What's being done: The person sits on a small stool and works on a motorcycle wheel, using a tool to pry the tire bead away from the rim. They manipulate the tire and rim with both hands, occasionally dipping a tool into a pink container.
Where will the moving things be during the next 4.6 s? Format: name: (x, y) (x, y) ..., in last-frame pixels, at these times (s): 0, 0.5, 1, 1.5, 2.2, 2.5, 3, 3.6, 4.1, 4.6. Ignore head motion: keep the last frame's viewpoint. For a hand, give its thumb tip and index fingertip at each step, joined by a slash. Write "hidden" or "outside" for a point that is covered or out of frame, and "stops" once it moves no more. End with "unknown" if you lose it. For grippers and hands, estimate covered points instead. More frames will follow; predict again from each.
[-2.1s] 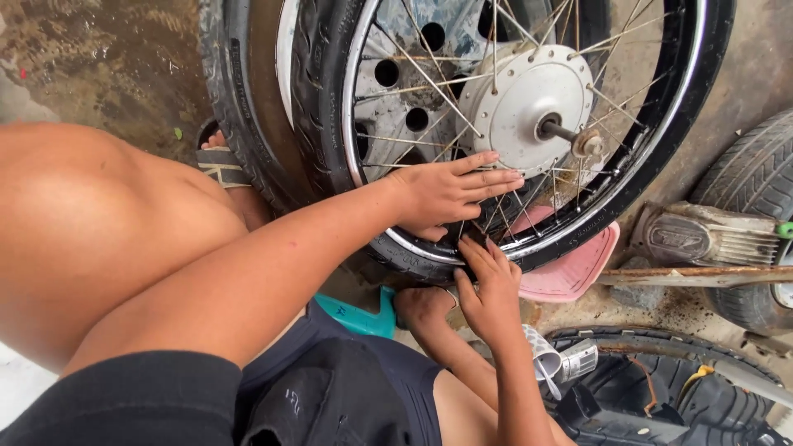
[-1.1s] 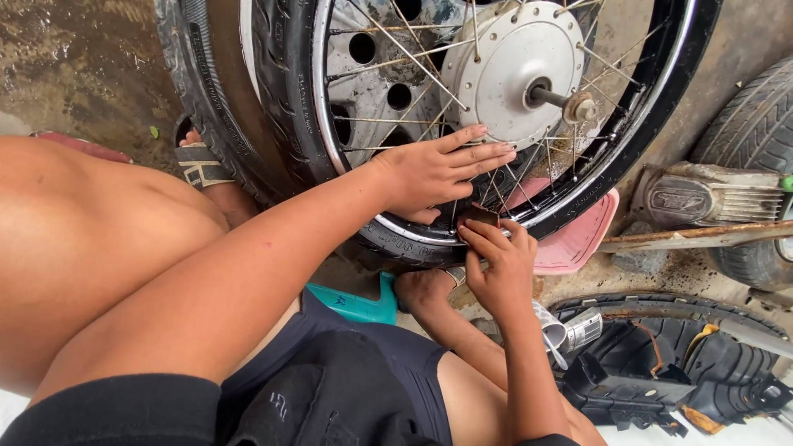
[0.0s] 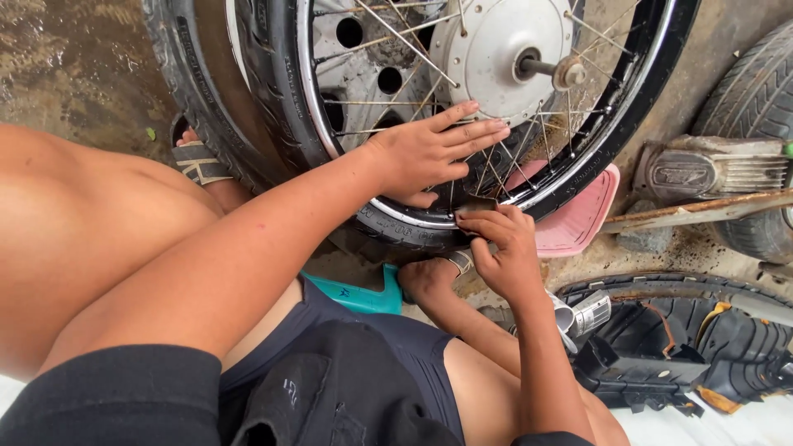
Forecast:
folded reddish-brown sandpaper: (476, 206) (522, 218) (514, 205) (488, 213) (503, 213) (501, 211) (490, 210) (493, 211) (522, 205) (508, 209)
left hand: (429, 196)/(454, 162) (430, 198)/(455, 161) (446, 195)/(465, 163) stops
right hand: (480, 238)/(457, 230) (508, 235)/(510, 221) (488, 227)/(485, 212) (473, 220)/(477, 218) (473, 221)/(473, 216) (489, 216)/(491, 209) (473, 222)/(473, 213) (469, 225)/(469, 216) (496, 222)/(490, 211) (479, 221)/(472, 213)

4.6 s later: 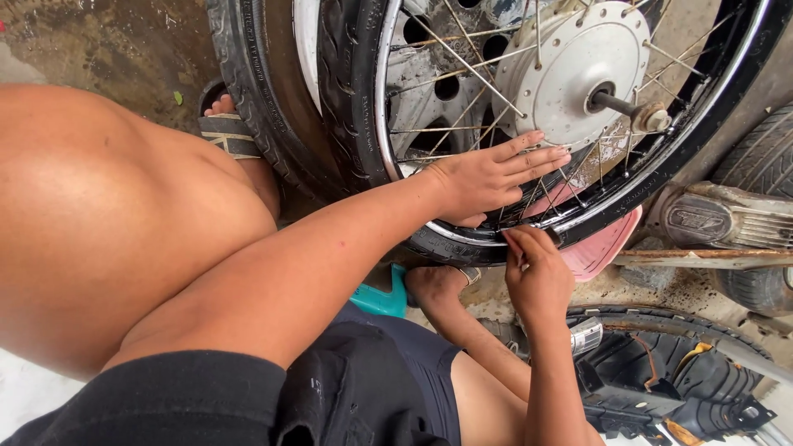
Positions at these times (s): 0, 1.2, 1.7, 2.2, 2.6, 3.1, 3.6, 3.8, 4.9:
folded reddish-brown sandpaper: (539, 234) (539, 240) (532, 231) (541, 236) (541, 237) (536, 237) (537, 239) (536, 238) (522, 233)
right hand: (508, 242)/(501, 233) (498, 245)/(499, 238) (504, 239)/(506, 232) (508, 241)/(508, 234) (509, 244)/(507, 238) (507, 246)/(506, 237) (496, 246)/(495, 238) (496, 242)/(497, 241) (499, 243)/(501, 250)

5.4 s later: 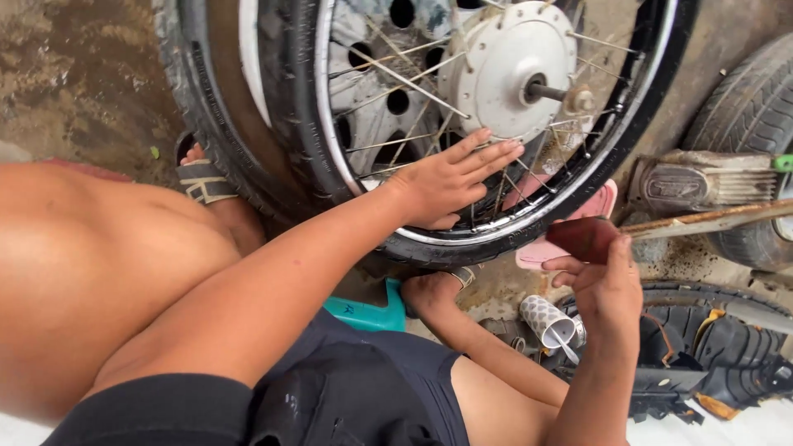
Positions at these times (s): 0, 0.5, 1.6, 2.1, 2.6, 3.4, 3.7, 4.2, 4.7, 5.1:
folded reddish-brown sandpaper: (582, 239) (554, 257) (535, 236) (534, 222) (537, 217) (502, 234) (507, 233) (507, 234) (500, 238) (515, 226)
right hand: (624, 239)/(585, 230) (537, 257)/(538, 247) (524, 238)/(523, 230) (535, 230)/(528, 217) (534, 222)/(534, 216) (496, 237)/(492, 230) (502, 236)/(502, 229) (505, 238)/(507, 231) (498, 241)/(501, 239) (519, 232)/(516, 225)

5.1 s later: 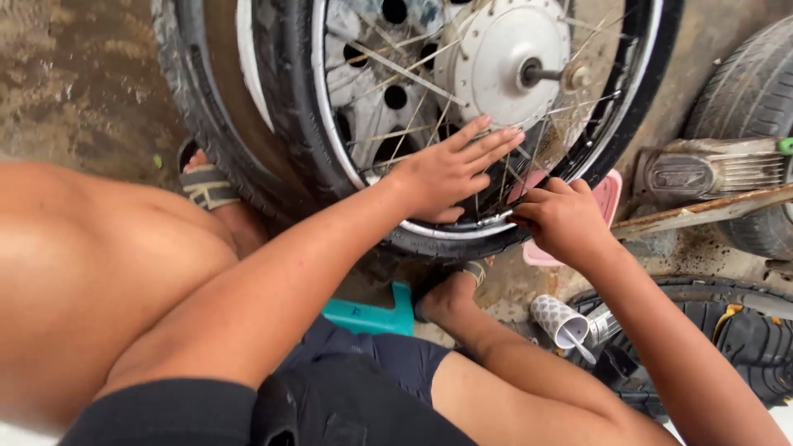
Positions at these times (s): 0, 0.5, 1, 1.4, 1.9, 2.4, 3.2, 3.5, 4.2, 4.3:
folded reddish-brown sandpaper: (522, 219) (511, 227) (503, 227) (504, 226) (502, 228) (501, 228) (504, 224) (505, 217) stops
left hand: (460, 210)/(473, 175) (457, 215)/(481, 179) (454, 214)/(476, 177) (455, 215)/(479, 178) (456, 215)/(482, 175) (455, 214)/(478, 175) (472, 226)/(503, 180) (494, 219)/(490, 205) (487, 220)/(481, 204) (486, 220)/(479, 205)
right hand: (526, 225)/(523, 219) (516, 230)/(508, 228) (509, 230)/(502, 228) (514, 230)/(500, 223) (510, 236)/(503, 231) (506, 231)/(501, 229) (504, 224)/(492, 217) (517, 222)/(528, 189) (525, 219)/(527, 220) (534, 218)/(532, 215)

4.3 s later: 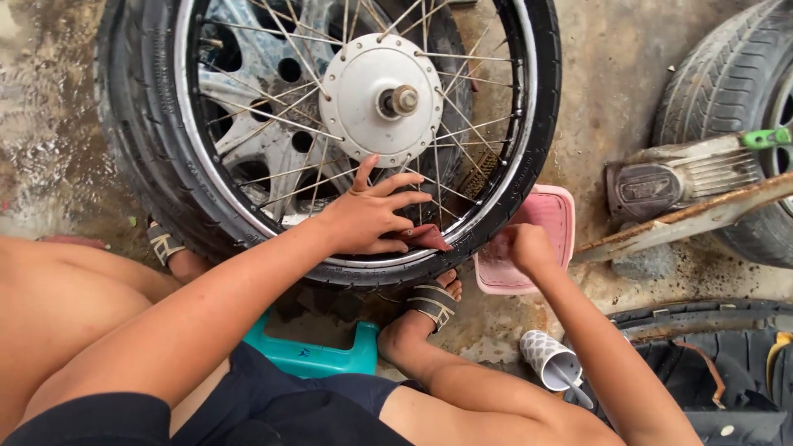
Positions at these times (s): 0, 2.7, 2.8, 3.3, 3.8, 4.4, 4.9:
folded reddish-brown sandpaper: (428, 237) (450, 259) (443, 264) (424, 276) (405, 282) (416, 279) (408, 276)
left hand: (406, 246)/(396, 231) (432, 285)/(449, 245) (424, 289)/(443, 249) (403, 299)/(426, 257) (387, 310)/(409, 260) (397, 313)/(419, 259) (393, 304)/(418, 258)
right hand: (501, 243)/(500, 241) (726, 319)/(728, 303) (727, 319)/(731, 302) (493, 298)/(493, 278) (460, 266)/(463, 231) (455, 260)/(462, 235) (470, 262)/(477, 231)

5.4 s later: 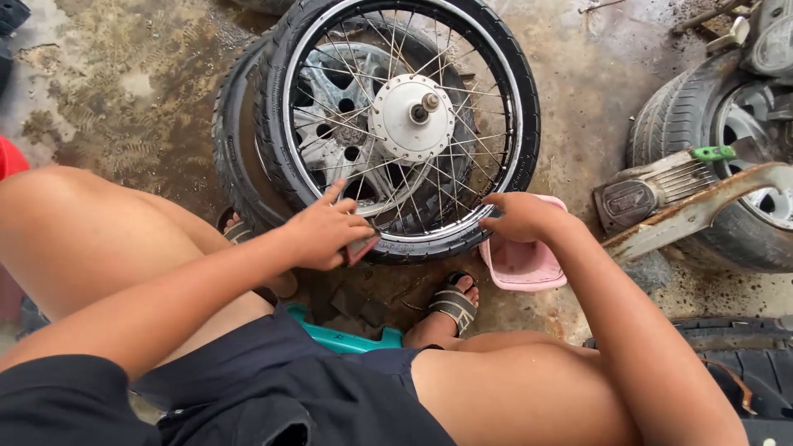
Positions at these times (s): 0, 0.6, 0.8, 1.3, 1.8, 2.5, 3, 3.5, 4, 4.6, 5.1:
folded reddish-brown sandpaper: (361, 248) (370, 251) (400, 254) (388, 252) (416, 256) (427, 254) (406, 255) (385, 257) (381, 248) (410, 250) (380, 242)
left hand: (339, 256)/(368, 232) (354, 262)/(382, 238) (383, 267)/(409, 240) (371, 264)/(400, 240) (406, 276)/(422, 240) (416, 277)/(438, 235) (397, 278)/(417, 239) (380, 282)/(399, 241) (364, 259)/(386, 235) (394, 250)/(397, 242) (370, 238)/(371, 236)
right hand: (482, 221)/(483, 204) (485, 229)/(488, 214) (484, 228)/(487, 212) (483, 226)/(487, 212) (480, 220)/(483, 205) (492, 232)/(494, 218) stops

